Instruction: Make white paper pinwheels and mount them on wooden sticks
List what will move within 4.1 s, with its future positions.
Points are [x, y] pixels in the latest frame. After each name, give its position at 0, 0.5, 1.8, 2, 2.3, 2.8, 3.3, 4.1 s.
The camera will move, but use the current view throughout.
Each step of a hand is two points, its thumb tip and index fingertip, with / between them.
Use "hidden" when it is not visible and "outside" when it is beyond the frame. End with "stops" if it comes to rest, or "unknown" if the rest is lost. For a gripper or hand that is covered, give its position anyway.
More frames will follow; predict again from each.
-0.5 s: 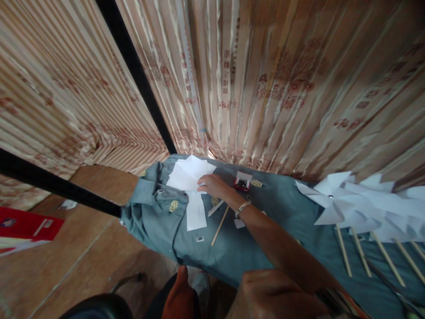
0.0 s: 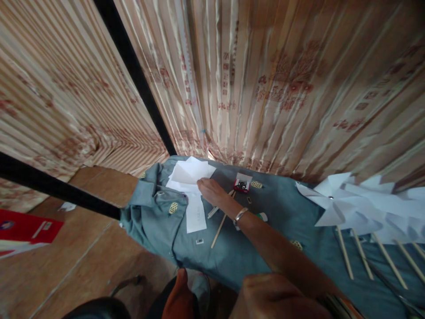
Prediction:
white paper square: [189, 174] [189, 178] [334, 291] [331, 288] [309, 273] [307, 270] [307, 270] [320, 281]
left hand: [259, 318]/[281, 300] outside/[325, 310] [295, 293]/[301, 280] [299, 299]/[317, 280] outside/[320, 300] outside/[308, 288] outside/[304, 287] outside/[315, 296]
right hand: [203, 187]/[199, 188] [201, 179]/[203, 183] outside [334, 283]/[329, 283] [324, 272]/[321, 275] [321, 268]/[322, 273] [320, 272]/[322, 259] [377, 317]/[380, 287]

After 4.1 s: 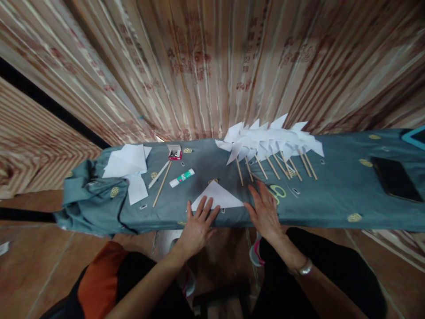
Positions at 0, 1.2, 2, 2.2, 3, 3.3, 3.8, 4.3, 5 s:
white paper square: [216, 196] [214, 193] [223, 190] [226, 194] [220, 202] [216, 199] stops
left hand: [214, 227]/[220, 207] [215, 226]/[215, 201] [217, 205]/[205, 183] [217, 206]/[225, 189] [204, 220]/[210, 217] [201, 212]/[205, 210] [210, 216]/[215, 199] [218, 220]/[218, 199] [220, 222]/[219, 200]
right hand: [247, 201]/[249, 186] [221, 182]/[221, 184] [229, 199]/[230, 193] [234, 193]/[231, 185] [240, 210]/[233, 211] [233, 198]/[233, 202] [227, 192]/[229, 195] [227, 191]/[229, 195] [227, 190]/[227, 190]

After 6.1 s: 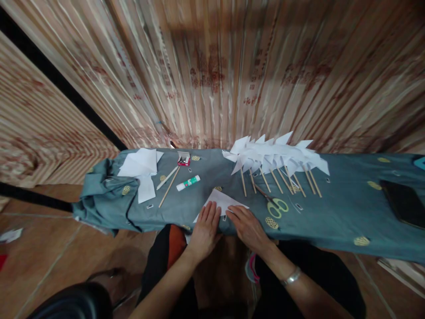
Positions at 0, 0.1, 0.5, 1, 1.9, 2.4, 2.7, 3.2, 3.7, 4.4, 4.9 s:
white paper square: [220, 203] [220, 203] [218, 205] [218, 203] [224, 216] [211, 208] [212, 189] [209, 160] [213, 157] [207, 154] [216, 157]
green-handled scissors: [272, 203] [272, 203] [272, 203] [272, 203] [272, 203] [270, 203] [270, 201] [275, 202] [256, 201] [239, 208] [240, 207]
left hand: [218, 232]/[221, 208] [216, 233]/[220, 209] [194, 239]/[202, 217] [208, 265]/[210, 246] [213, 231]/[213, 220] [208, 216]/[205, 213] [209, 199]/[205, 197] [212, 177]/[210, 174] [226, 171]/[220, 165] [219, 169]/[215, 169] [226, 175]/[222, 174]
right hand: [238, 218]/[225, 209] [237, 220]/[224, 212] [238, 221]/[225, 213] [230, 203]/[232, 193] [241, 204]/[239, 205] [274, 199]/[271, 194] [275, 208]/[274, 204] [279, 207]/[277, 202] [258, 207]/[249, 196] [234, 214]/[229, 204] [234, 211]/[229, 202]

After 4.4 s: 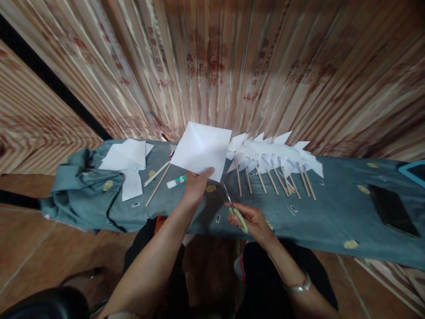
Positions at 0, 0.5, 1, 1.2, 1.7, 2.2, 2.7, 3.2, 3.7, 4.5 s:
white paper square: [203, 150] [213, 154] [214, 155] [214, 155] [214, 156] [215, 156] [218, 158] [220, 159] [222, 160] [223, 163]
left hand: [216, 168]/[212, 167] [223, 174]/[219, 172] [223, 174]/[220, 173] [222, 174]/[219, 173] [221, 175]/[219, 174] [223, 176]/[220, 176] [224, 178]/[221, 177] [225, 180]/[223, 179] [228, 181]/[226, 179] [225, 177]/[220, 174]

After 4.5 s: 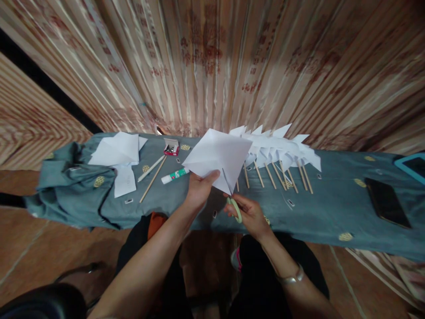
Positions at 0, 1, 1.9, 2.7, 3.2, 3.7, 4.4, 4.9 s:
white paper square: [218, 158] [223, 159] [223, 161] [198, 158] [209, 191] [209, 173] [184, 157] [189, 159]
green-handled scissors: [232, 198] [234, 198] [232, 197] [243, 199] [242, 186] [239, 181] [220, 210] [215, 210]
left hand: [221, 172]/[216, 168] [224, 175]/[221, 171] [224, 175]/[219, 171] [199, 173]/[194, 165] [196, 194]/[196, 195] [189, 178]/[191, 176] [172, 160]/[169, 155] [177, 161]/[175, 154]
right hand: [225, 207]/[222, 199] [225, 206]/[227, 204] [226, 202]/[226, 205] [240, 205]/[234, 199] [229, 194]/[234, 183] [224, 179]/[230, 176] [217, 218]/[210, 210] [210, 222]/[206, 215]

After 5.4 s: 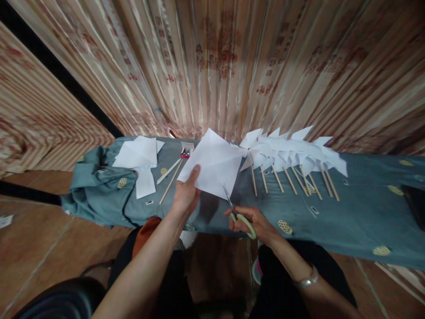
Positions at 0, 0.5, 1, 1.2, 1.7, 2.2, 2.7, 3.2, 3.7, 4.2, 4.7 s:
white paper square: [212, 163] [210, 163] [208, 163] [210, 164] [211, 165] [216, 166] [220, 168] [220, 167] [222, 169] stops
left hand: [201, 166]/[199, 161] [200, 165]/[196, 158] [197, 166]/[194, 160] [199, 168]/[197, 163] [200, 168]/[198, 163] [204, 170]/[204, 165] [208, 170]/[208, 168] [207, 170]/[208, 168] [210, 171]/[210, 169] stops
right hand: [232, 227]/[226, 217] [230, 226]/[226, 217] [227, 224]/[225, 217] [228, 222]/[224, 215] [228, 222]/[223, 214] [230, 219]/[224, 210] [228, 218]/[224, 211] [229, 218]/[225, 212] stops

